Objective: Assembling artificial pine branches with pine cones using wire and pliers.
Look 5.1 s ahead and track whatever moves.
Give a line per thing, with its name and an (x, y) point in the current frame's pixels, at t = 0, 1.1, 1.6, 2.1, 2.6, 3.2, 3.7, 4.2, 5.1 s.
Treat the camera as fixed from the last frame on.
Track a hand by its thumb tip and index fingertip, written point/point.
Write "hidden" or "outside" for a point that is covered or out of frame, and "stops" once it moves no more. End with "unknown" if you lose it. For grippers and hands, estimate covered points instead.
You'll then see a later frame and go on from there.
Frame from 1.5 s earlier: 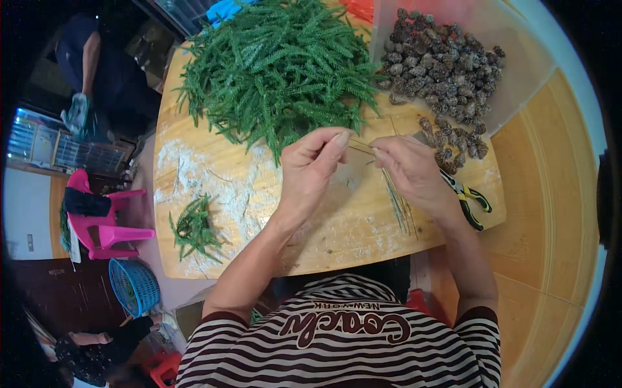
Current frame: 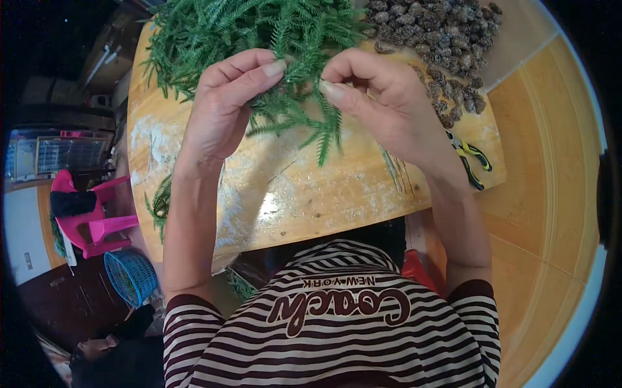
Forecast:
thin metal wire: (313, 81) (432, 136) (442, 141) (423, 109) (402, 116) (377, 118) (382, 132) (384, 131) (383, 151)
small brown pine cone: hidden hidden hidden hidden (385, 97) (372, 118) (370, 128) (375, 130) (377, 157)
green artificial pine sprig: (303, 97) (358, 98) stops
left hand: (271, 63)/(282, 57) (389, 57)/(397, 51) (381, 51)/(387, 45) (376, 67)/(377, 60) (384, 109)/(382, 83) (376, 132)/(367, 104) (373, 140)/(364, 114) (373, 138)/(367, 113) (372, 145)/(382, 142)
right hand: (334, 88)/(333, 87) (442, 151)/(437, 148) (447, 158)/(443, 152) (432, 128)/(427, 121) (419, 134)/(411, 131) (396, 142)/(393, 140) (390, 147)/(389, 145) (392, 145)/(388, 128) (400, 171)/(401, 164)

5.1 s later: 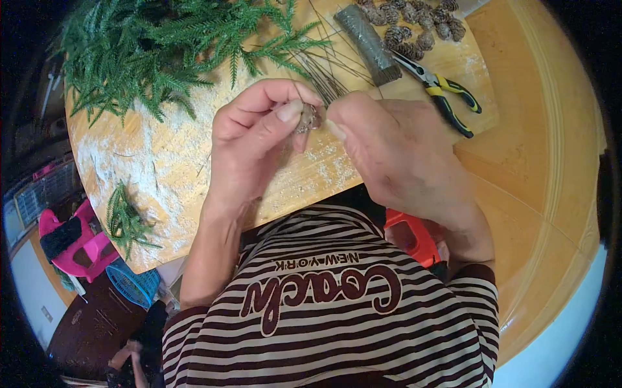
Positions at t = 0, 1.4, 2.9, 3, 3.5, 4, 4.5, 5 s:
thin metal wire: (313, 109) (310, 129) (292, 175) (304, 170) (310, 186) (320, 146) (315, 132) (328, 127)
small brown pine cone: (305, 118) (286, 149) (292, 190) (300, 186) (286, 191) (305, 174) (307, 153) (309, 155)
left hand: (293, 104)/(311, 96) (300, 154)/(300, 128) (276, 189)/(299, 178) (283, 189)/(304, 175) (284, 201)/(304, 190) (303, 188)/(296, 159) (309, 168)/(306, 152) (310, 164)/(298, 146)
right hand: (345, 132)/(344, 122) (300, 145)/(300, 132) (298, 182)/(283, 163) (309, 185)/(288, 166) (326, 190)/(302, 171) (320, 161)/(333, 162) (320, 150)/(335, 147) (312, 145)/(337, 153)

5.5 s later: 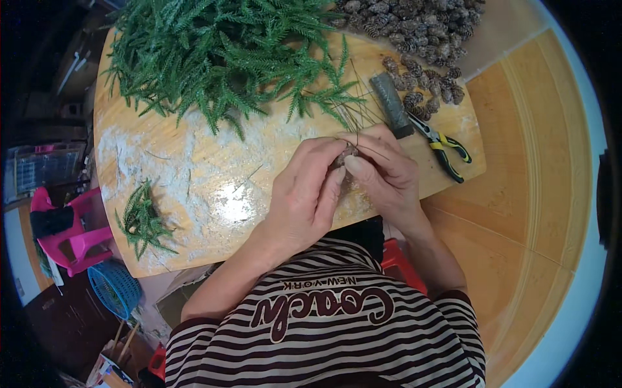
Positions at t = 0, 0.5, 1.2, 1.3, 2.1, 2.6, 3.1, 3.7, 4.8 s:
thin metal wire: (357, 138) (401, 127) (376, 67) (371, 61) (388, 79) (410, 97) (327, 135) (308, 146) hidden
small brown pine cone: (347, 155) (386, 143) (350, 88) (344, 89) (365, 101) (384, 108) (328, 146) (317, 152) (341, 215)
green artificial pine sprig: (319, 93) (333, 94) (306, 62) (300, 64) (301, 92) (292, 104) (296, 119) (308, 132) (347, 180)
left hand: (342, 172)/(342, 145) (309, 117)/(326, 93) (283, 77)/(295, 57) (277, 80)/(289, 65) (283, 98)/(289, 81) (272, 108)/(270, 101) (277, 128)/(271, 115) (289, 147)/(283, 133) (324, 204)/(326, 191)
right hand: (351, 164)/(341, 135) (392, 150)/(386, 129) (365, 85)/(349, 64) (351, 88)/(328, 72) (386, 89)/(359, 81) (399, 104)/(386, 89) (324, 156)/(328, 142) (320, 162)/(322, 151) (345, 219)/(343, 176)

